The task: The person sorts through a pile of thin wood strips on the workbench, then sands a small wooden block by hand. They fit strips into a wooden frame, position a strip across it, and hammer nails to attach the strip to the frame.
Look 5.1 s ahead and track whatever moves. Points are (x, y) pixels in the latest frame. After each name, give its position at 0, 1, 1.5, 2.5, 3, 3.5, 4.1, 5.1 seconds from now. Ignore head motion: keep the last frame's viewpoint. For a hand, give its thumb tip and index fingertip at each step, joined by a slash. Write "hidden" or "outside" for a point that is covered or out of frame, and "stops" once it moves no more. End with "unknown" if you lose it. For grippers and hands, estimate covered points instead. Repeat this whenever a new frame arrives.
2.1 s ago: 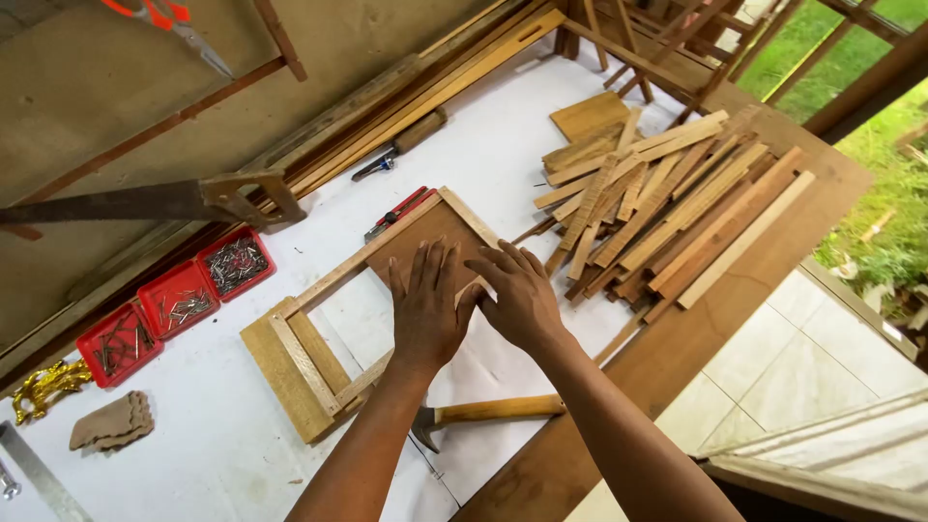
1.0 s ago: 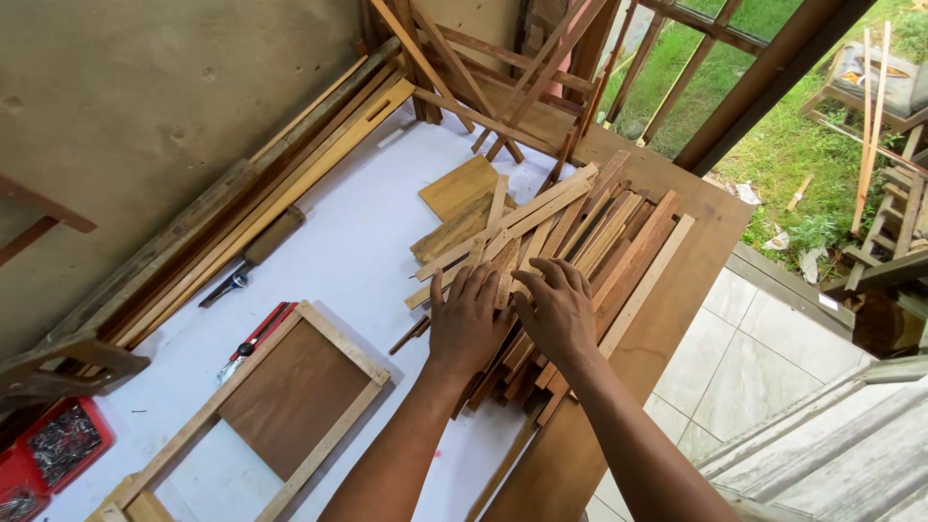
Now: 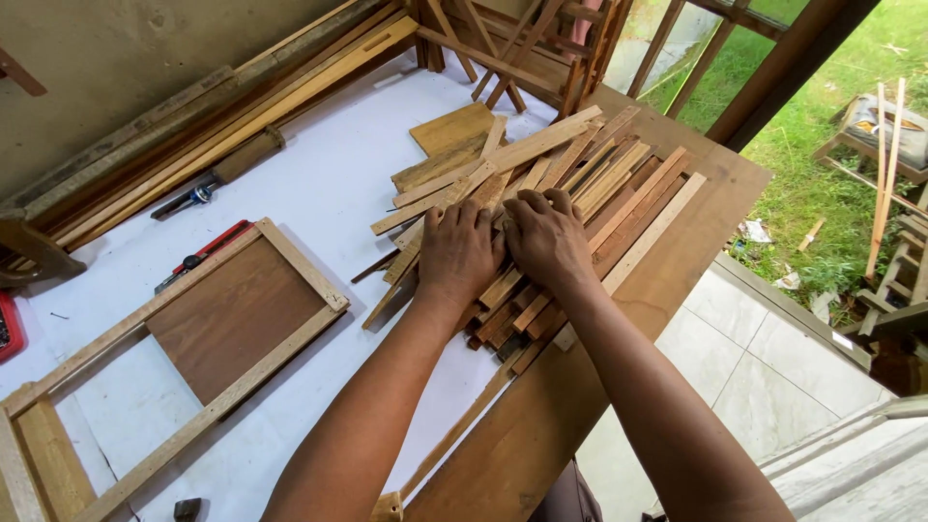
left hand: (500, 232)/(481, 212) (494, 217)/(493, 192) (484, 215)/(488, 188) (487, 218)/(489, 195) (484, 209)/(489, 185) (487, 214)/(485, 192) (484, 203)/(481, 184) (500, 201)/(483, 201)
right hand: (508, 221)/(508, 202) (514, 209)/(519, 190) (512, 207)/(512, 191) (517, 202)/(521, 171) (519, 202)/(522, 168) (523, 205)/(524, 167) (523, 202)/(523, 175) (518, 196)/(520, 169)

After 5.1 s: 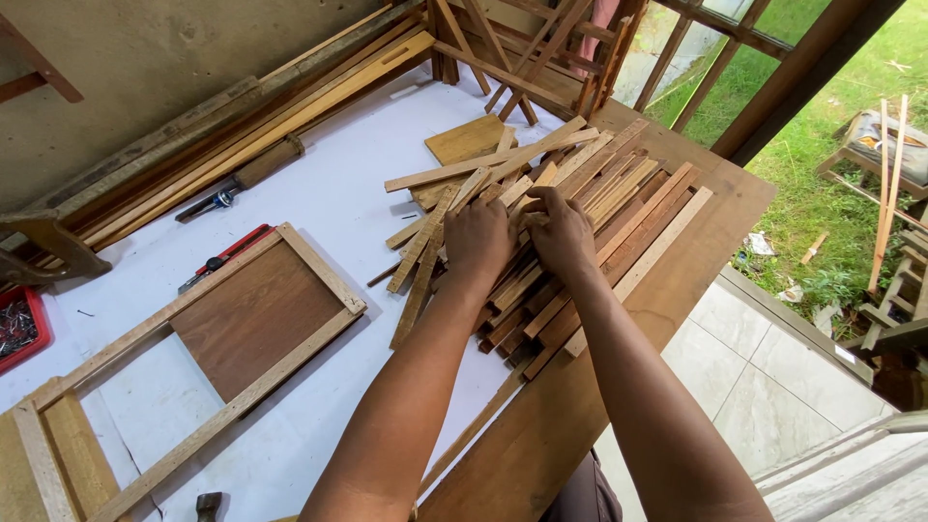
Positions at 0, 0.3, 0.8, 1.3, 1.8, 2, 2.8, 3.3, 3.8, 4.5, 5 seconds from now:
short pale wood strip: hidden hidden hidden (500, 208) (498, 211) (500, 212) (514, 199) (433, 282) (260, 387) outside outside
left hand: (510, 221)/(494, 220) (499, 216)/(497, 210) (486, 230)/(475, 217) (482, 234)/(477, 221) (487, 237)/(483, 220) (487, 235)/(483, 222) (484, 221)/(479, 215) (393, 325)/(391, 303) (195, 451)/(188, 418) outside outside
right hand: (529, 217)/(531, 190) (526, 221)/(533, 176) (534, 220)/(532, 196) (519, 223)/(525, 214) (518, 229)/(515, 223) (517, 230)/(513, 224) (524, 222)/(526, 206) (462, 261)/(477, 237) (333, 332)/(332, 312) outside outside

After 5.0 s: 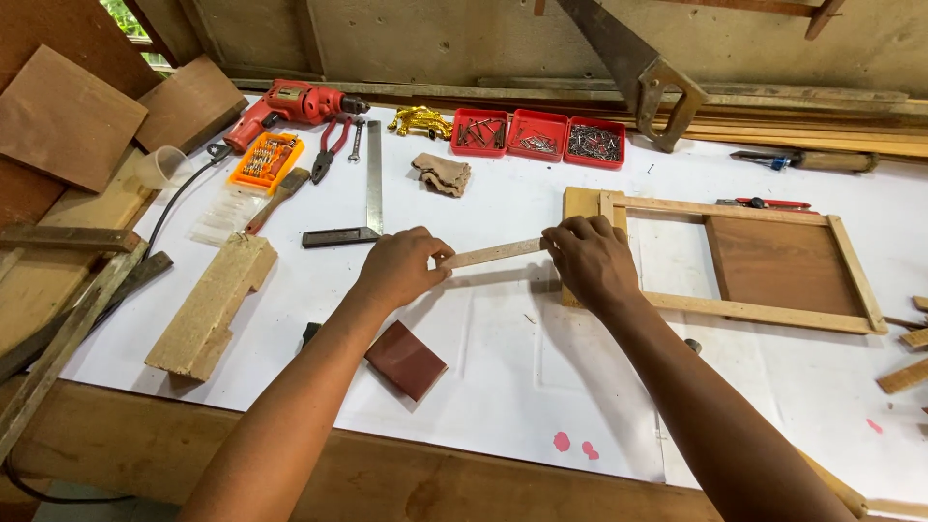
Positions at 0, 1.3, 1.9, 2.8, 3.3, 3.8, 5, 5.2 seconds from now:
short pale wood strip: (493, 254) (536, 264) stops
left hand: (447, 273)/(448, 260) (548, 300)/(536, 272) (768, 336)/(761, 297) outside outside outside outside outside
right hand: (551, 250)/(548, 236) (562, 268)/(554, 236) (785, 335)/(788, 297) outside outside outside outside outside

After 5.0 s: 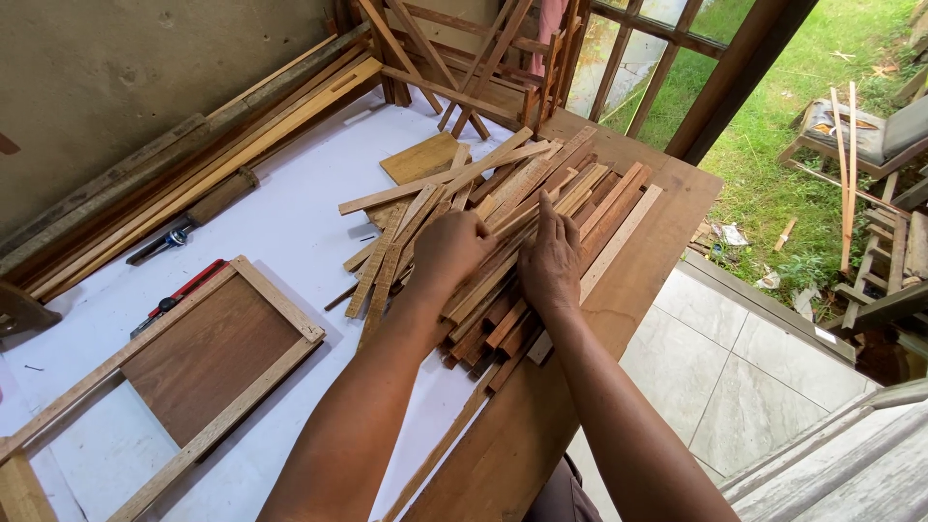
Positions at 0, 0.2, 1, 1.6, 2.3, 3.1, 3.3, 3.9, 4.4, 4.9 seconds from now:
short pale wood strip: (515, 219) (504, 224) (497, 228) (481, 238) (328, 343) outside outside outside outside outside
left hand: (496, 243)/(484, 243) (478, 236)/(473, 233) (462, 233)/(468, 237) (455, 241)/(453, 253) (318, 353)/(312, 324) outside outside outside outside outside
right hand: (532, 242)/(547, 192) (521, 240)/(539, 197) (518, 238)/(524, 211) (513, 236)/(518, 212) (400, 291)/(394, 271) outside outside outside outside outside

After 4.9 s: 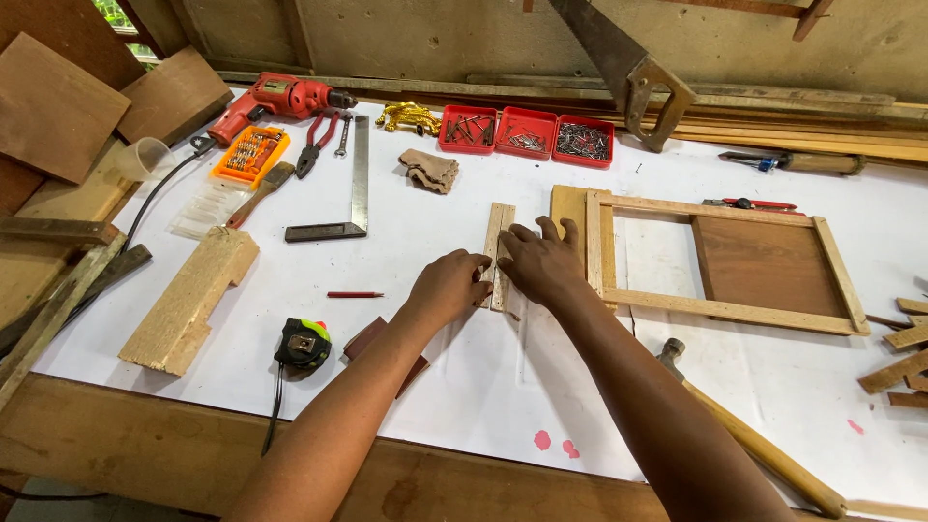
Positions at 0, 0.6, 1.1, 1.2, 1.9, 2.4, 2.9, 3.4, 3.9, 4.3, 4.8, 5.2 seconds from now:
black and green tape measure: (303, 345) (303, 345) (303, 345) (303, 345) (303, 345) (303, 345) (303, 345) (303, 345) (303, 345) (303, 345) (339, 337) (308, 345)
left hand: (491, 290)/(486, 265) (492, 275)/(489, 251) (486, 278)/(483, 256) (486, 287)/(479, 267) (472, 288)/(466, 270) (473, 295)/(463, 273) (474, 297)/(465, 285) (484, 303)/(467, 281) (495, 307)/(489, 269) (477, 301)/(461, 254) (353, 363)/(337, 306) (321, 372)/(303, 320)
right hand: (500, 262)/(503, 235) (500, 254)/(500, 228) (493, 269)/(485, 239) (490, 277)/(487, 250) (480, 281)/(479, 254) (476, 280)/(481, 259) (478, 275)/(478, 271) (485, 280)/(478, 257) (501, 277)/(505, 261) (482, 282)/(479, 242) (360, 343)/(348, 313) (328, 358)/(320, 327)

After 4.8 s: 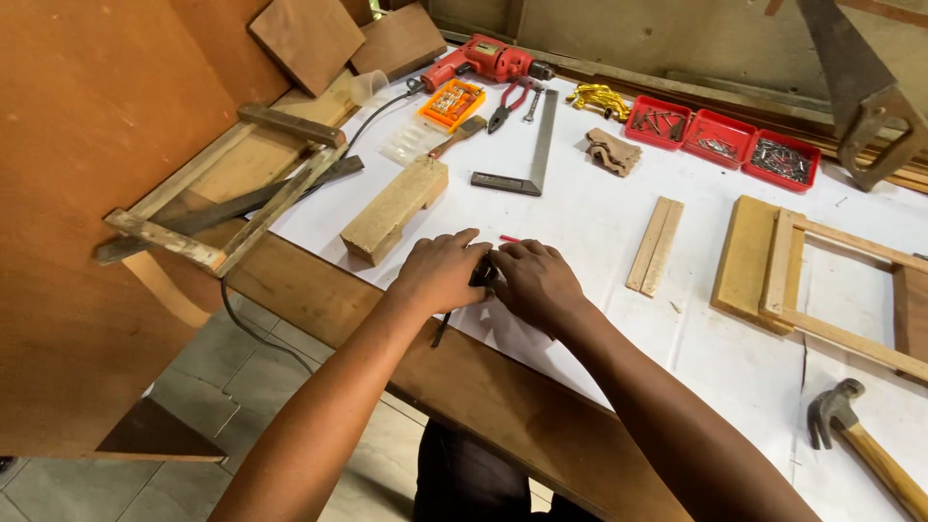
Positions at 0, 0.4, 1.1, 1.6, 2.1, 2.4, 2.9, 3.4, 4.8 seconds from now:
short pale wood strip: (663, 248) (663, 248) (663, 248) (663, 248) (663, 248) (663, 248) (655, 249) (672, 235) (587, 220)
notched wooden block: (394, 209) (394, 209) (394, 194) (437, 163) (598, 223) (599, 239) (586, 251) stops
black and green tape measure: (483, 271) (451, 271) (443, 264) stops
left hand: (486, 299)/(485, 245) (455, 298)/(452, 248) (407, 233)/(394, 190) (440, 195)/(412, 159) (619, 267)/(592, 227) (615, 286)/(588, 247) (617, 253)/(612, 254) (635, 250)/(633, 226) (569, 248)/(574, 218)
right hand: (497, 283)/(492, 255) (464, 288)/(463, 260) (424, 243)/(415, 215) (449, 212)/(443, 173) (613, 244)/(614, 219) (608, 259)/(609, 233) (634, 262)/(644, 254) (658, 252)/(671, 230) (585, 247)/(587, 231)

